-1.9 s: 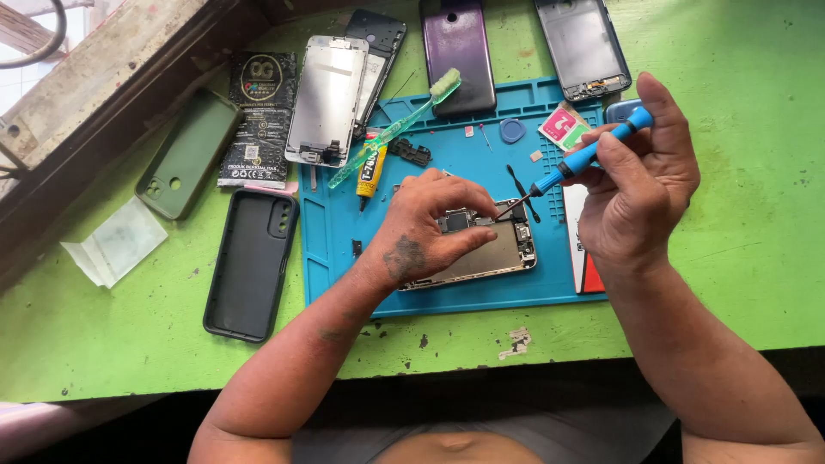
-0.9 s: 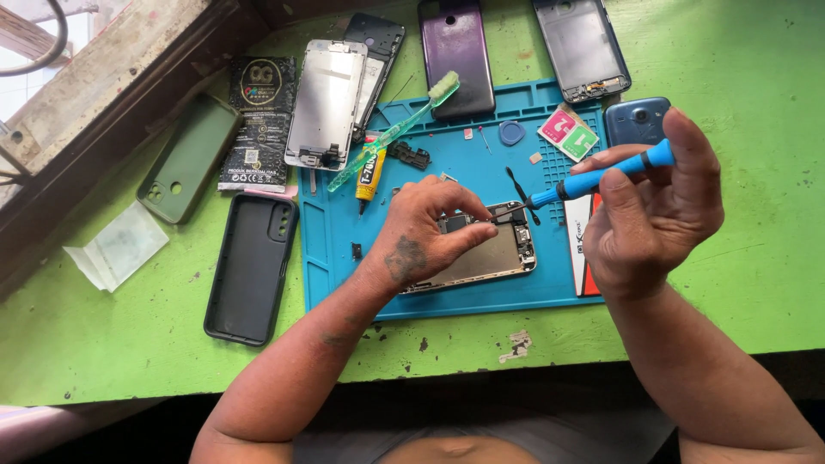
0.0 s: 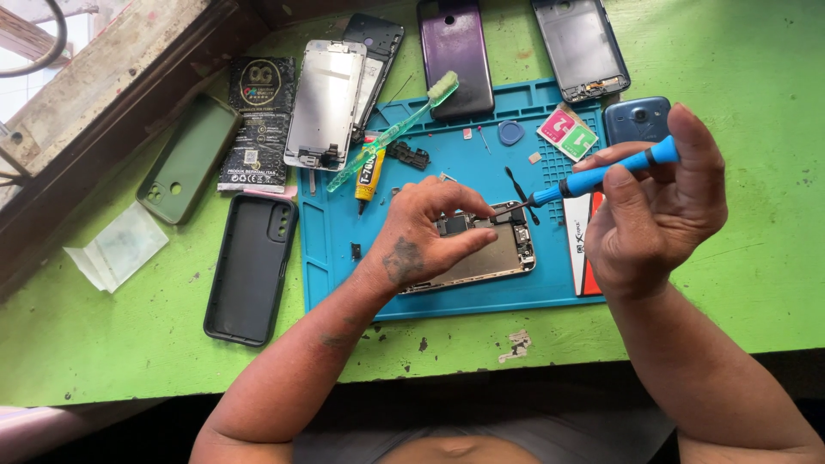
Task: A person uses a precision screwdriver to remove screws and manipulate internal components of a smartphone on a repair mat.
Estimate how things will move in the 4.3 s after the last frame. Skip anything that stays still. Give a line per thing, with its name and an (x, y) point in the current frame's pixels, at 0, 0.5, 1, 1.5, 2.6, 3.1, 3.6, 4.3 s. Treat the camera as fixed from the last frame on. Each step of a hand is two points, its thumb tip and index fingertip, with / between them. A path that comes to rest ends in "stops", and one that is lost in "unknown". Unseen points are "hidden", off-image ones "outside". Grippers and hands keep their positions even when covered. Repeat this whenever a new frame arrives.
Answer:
left hand: (495, 233)/(489, 219) (490, 219)/(488, 217) (491, 226)/(490, 222) (490, 226)/(487, 221) (478, 218)/(489, 226) (481, 220)/(493, 229) (482, 220)/(492, 228) (481, 213)/(486, 223)
right hand: (614, 166)/(680, 111) (611, 168)/(677, 116) (619, 164)/(687, 107) (623, 165)/(691, 107) (630, 157)/(696, 95) (625, 166)/(694, 105) (620, 173)/(691, 116) (611, 175)/(677, 129)

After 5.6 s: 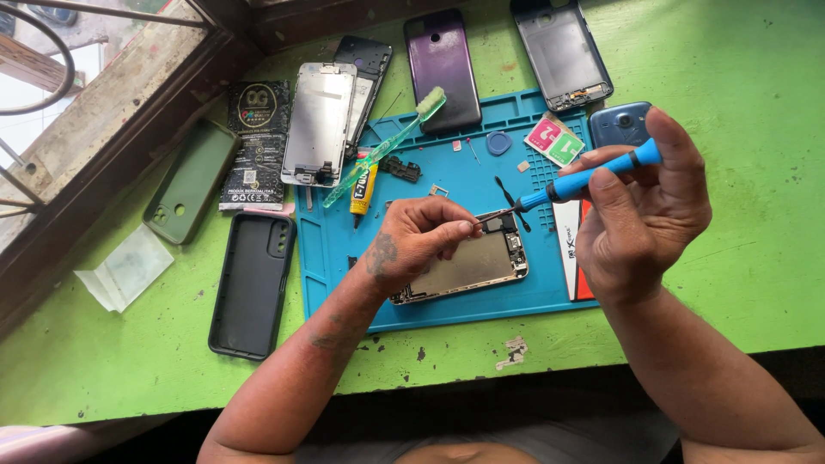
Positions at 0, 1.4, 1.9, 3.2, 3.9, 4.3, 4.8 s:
blue precision screwdriver: (571, 186) (575, 178) (558, 193) (514, 212) (508, 212) stops
left hand: (470, 225)/(477, 229) (457, 214)/(472, 219) (443, 212)/(447, 207) (464, 223)/(461, 221) stops
right hand: (598, 172)/(654, 115) (612, 158)/(666, 99) (585, 174)/(626, 121) (523, 199)/(547, 167) (515, 199)/(536, 168) (516, 195)/(530, 166) (513, 193)/(528, 164)

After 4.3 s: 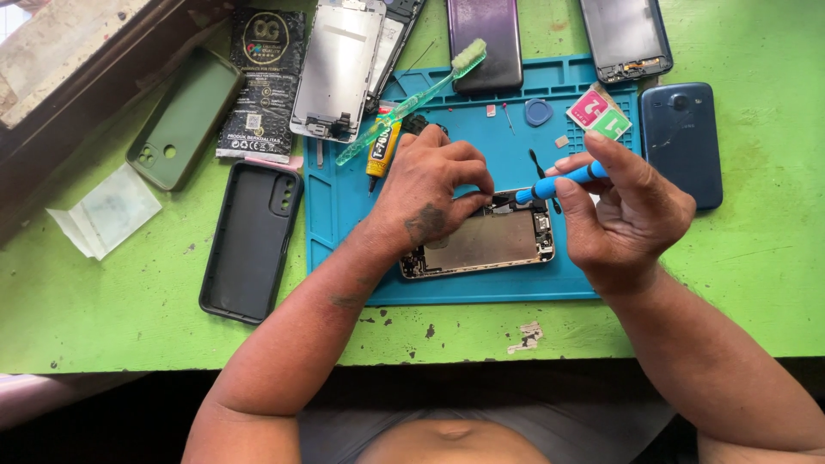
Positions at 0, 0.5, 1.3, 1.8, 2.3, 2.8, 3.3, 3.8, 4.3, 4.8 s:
blue precision screwdriver: (550, 188) (549, 187) (529, 203) (509, 209) (513, 207) (510, 208) (514, 203) (513, 208) stops
right hand: (561, 173)/(590, 140) (558, 170)/(588, 138) (545, 197)/(538, 179) (525, 206)/(513, 194) (530, 201)/(513, 184) (517, 197)/(513, 189) (534, 198)/(517, 180) (526, 198)/(515, 186) (525, 199)/(512, 189) (524, 205)/(515, 197)

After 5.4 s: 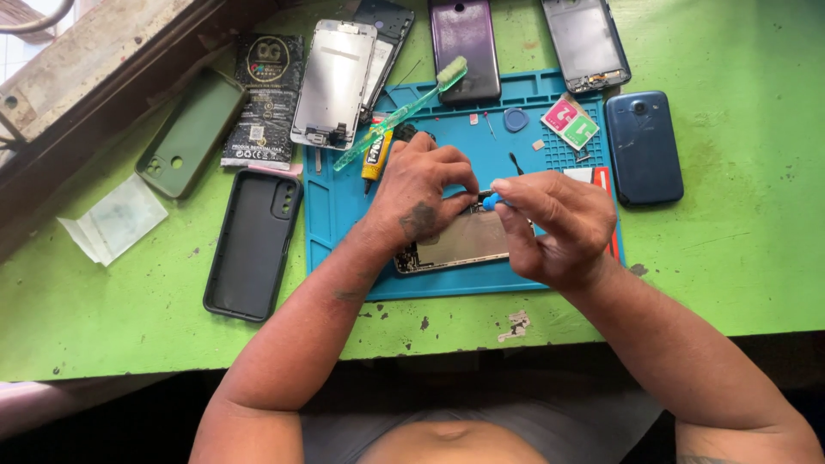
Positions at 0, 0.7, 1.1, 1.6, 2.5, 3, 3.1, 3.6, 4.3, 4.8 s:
blue precision screwdriver: (492, 201) (499, 197) (515, 194) (540, 175) (555, 154) (555, 141) (554, 138) (591, 116) (569, 124) (530, 134)
left hand: (473, 201)/(470, 195) (474, 201)/(471, 195) (475, 200)/(473, 194) (474, 200)/(472, 194) (475, 205)/(478, 187) (485, 190)/(476, 185) (482, 182)/(475, 183) (463, 177)/(459, 173) (449, 171)/(457, 167) (404, 134)/(422, 130)
right hand: (504, 197)/(491, 185) (503, 199)/(491, 181) (503, 199)/(514, 161) (539, 171)/(593, 119) (559, 141)/(637, 79) (566, 126)/(643, 65) (565, 126)/(643, 63) (605, 103)/(693, 39) (582, 116)/(632, 52) (548, 133)/(546, 130)

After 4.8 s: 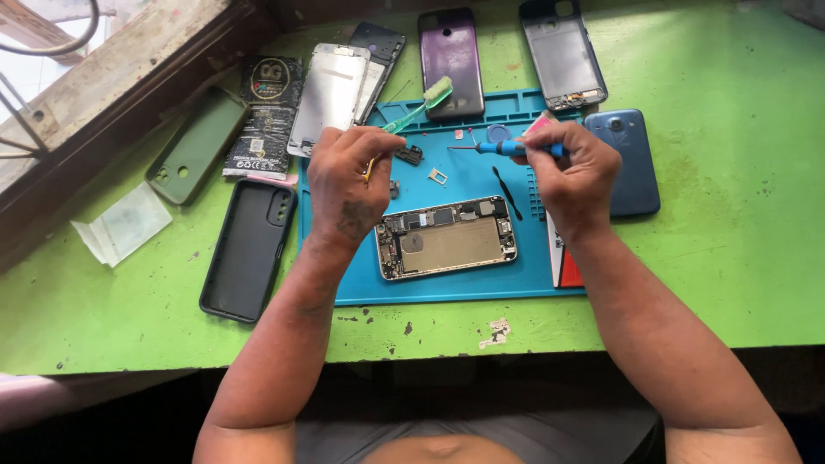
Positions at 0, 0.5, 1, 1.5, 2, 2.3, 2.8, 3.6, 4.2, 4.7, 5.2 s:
blue precision screwdriver: (509, 148) (497, 162) (488, 170) stops
opened gold smartphone chassis: (445, 238) (445, 238) (445, 238) (445, 238) (445, 238) (445, 240) (458, 236) (456, 226) (461, 226) (473, 219) (565, 190)
small black phone camera module: (393, 189) (393, 189) (391, 188) (394, 187) (352, 170) (362, 175) (377, 187) stops
left hand: (388, 148)/(404, 143) (385, 218)/(385, 207) (385, 194)/(386, 180) (385, 188)/(386, 182) (345, 170)/(346, 163) (358, 178)/(356, 168) (373, 187)/(373, 180) stops
right hand: (526, 147)/(523, 145) (518, 166)/(501, 143) (507, 184)/(496, 163) (501, 185)/(496, 159) (431, 271)/(413, 219) (439, 271)/(410, 227) (452, 267)/(424, 223) (448, 255)/(409, 203) (458, 220)/(423, 178) (471, 203)/(436, 142) (562, 175)/(534, 91)

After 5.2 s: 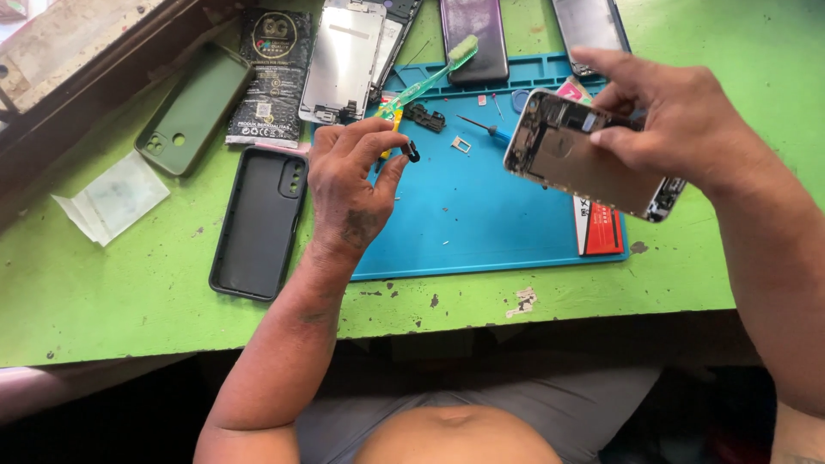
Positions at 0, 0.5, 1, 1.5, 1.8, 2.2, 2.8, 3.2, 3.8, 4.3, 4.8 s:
opened gold smartphone chassis: (596, 156) (560, 216) (527, 209) (525, 202) (552, 207) (490, 201) (474, 204) (472, 204) (471, 206) (469, 206) (472, 200)
small black phone camera module: (411, 151) (411, 149) (413, 151) (412, 150) (416, 150) (406, 143) (416, 162) (410, 176) (412, 178) stops
left hand: (405, 153)/(404, 142) (404, 150)/(406, 140) (407, 151)/(407, 142) (406, 153)/(404, 142) (408, 153)/(407, 142) (398, 146)/(399, 135) (409, 162)/(411, 154) (402, 181)/(404, 173) (405, 180)/(409, 176) (408, 179)/(409, 172) (410, 180)/(418, 177)
right hand: (602, 139)/(576, 50) (549, 195)/(515, 139) (517, 181)/(484, 128) (512, 180)/(473, 116) (540, 185)/(498, 118) (480, 182)/(437, 115) (466, 193)/(449, 164) (464, 192)/(450, 168) (452, 204)/(449, 167) (464, 241)/(445, 185) (478, 231)/(450, 187)

